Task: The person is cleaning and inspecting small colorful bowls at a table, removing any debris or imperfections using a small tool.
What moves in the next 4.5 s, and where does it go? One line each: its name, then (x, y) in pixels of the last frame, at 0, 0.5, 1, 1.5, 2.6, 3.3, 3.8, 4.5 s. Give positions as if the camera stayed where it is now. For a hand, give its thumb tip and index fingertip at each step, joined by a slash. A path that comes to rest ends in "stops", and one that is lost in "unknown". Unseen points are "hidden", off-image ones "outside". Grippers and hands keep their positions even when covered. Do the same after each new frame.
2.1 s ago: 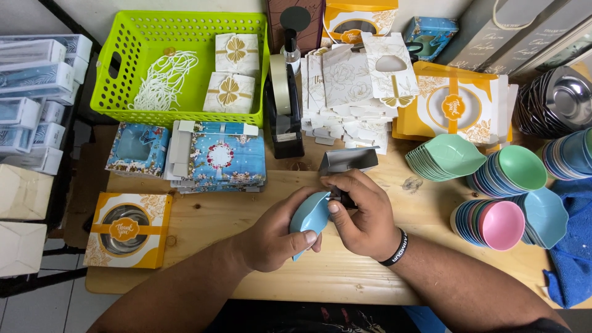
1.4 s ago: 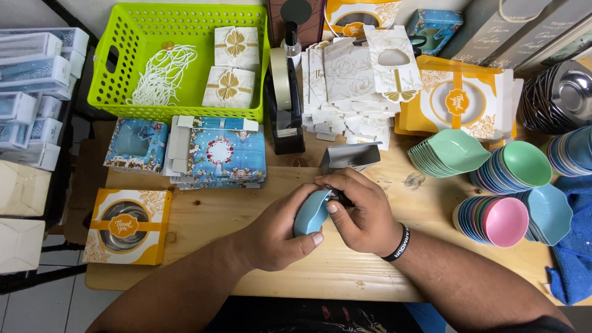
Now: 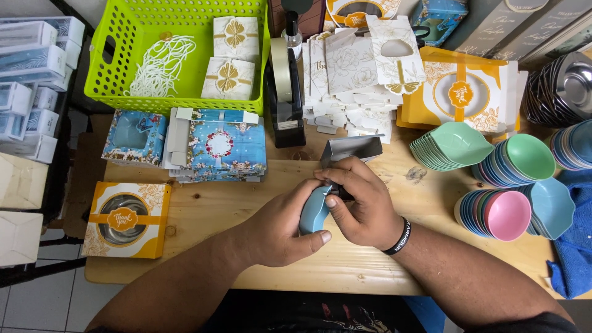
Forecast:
left hand: (327, 235)/(332, 189) (330, 234)/(332, 184) (330, 232)/(333, 181) (327, 239)/(332, 197) (336, 253)/(335, 193) (334, 240)/(333, 192) stops

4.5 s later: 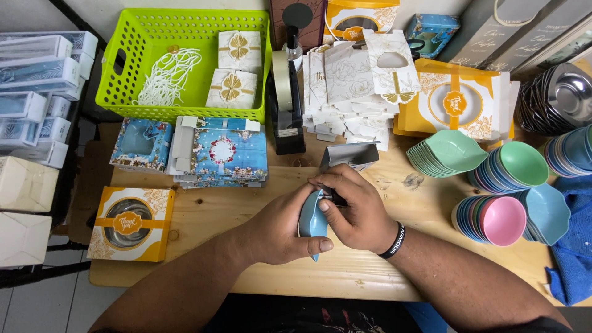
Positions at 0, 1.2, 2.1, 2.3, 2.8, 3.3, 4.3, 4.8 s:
left hand: (329, 243)/(328, 200) (333, 244)/(329, 194) (329, 249)/(333, 197) (332, 258)/(337, 195) (331, 257)/(337, 199) (329, 249)/(330, 205) (328, 244)/(326, 201) (328, 238)/(328, 195)
right hand: (322, 196)/(312, 180) (322, 198)/(309, 180) (337, 206)/(320, 181) (335, 200)/(319, 181) (340, 198)/(324, 179) (333, 208)/(320, 185) (326, 208)/(314, 186) (324, 205)/(311, 185)

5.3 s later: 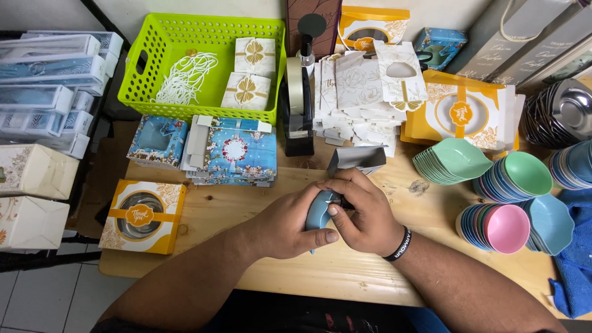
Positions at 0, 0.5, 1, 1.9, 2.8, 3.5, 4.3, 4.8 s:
left hand: (333, 235)/(333, 196) (332, 234)/(333, 194) (334, 233)/(334, 193) (336, 230)/(335, 184) (335, 226)/(334, 183) (333, 225)/(333, 185) (338, 245)/(335, 185) (335, 240)/(331, 191)

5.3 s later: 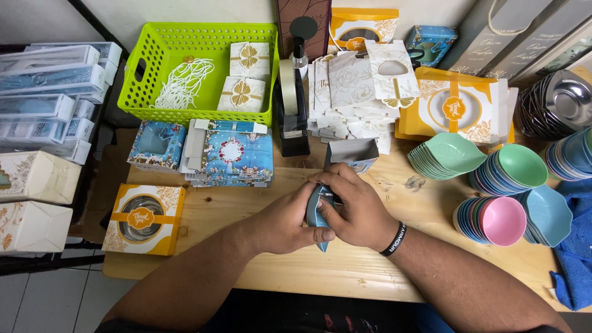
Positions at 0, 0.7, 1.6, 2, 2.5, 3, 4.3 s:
left hand: (334, 230)/(329, 192) (331, 229)/(325, 203) (332, 230)/(326, 194) (332, 231)/(326, 192) (332, 230)/(328, 189) (332, 229)/(330, 195) (334, 236)/(326, 200)

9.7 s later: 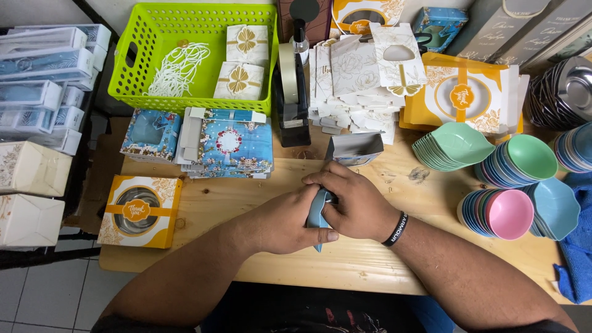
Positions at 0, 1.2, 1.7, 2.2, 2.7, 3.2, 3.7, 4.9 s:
small black trimming tool: (333, 198) (333, 198) (332, 199) (335, 198) (341, 197) stops
left hand: (337, 233)/(324, 196) (337, 233)/(324, 197) (339, 237)/(327, 196) (337, 236)/(328, 191) (332, 235)/(330, 191) (334, 240)/(332, 196) (334, 244)/(338, 195) (336, 245)/(336, 194)
right hand: (322, 200)/(306, 180) (323, 201)/(306, 180) (326, 201)/(304, 181) (327, 196)/(307, 179) (347, 196)/(322, 189) (355, 195)/(327, 188) (352, 189)/(324, 184) (350, 192)/(325, 189)

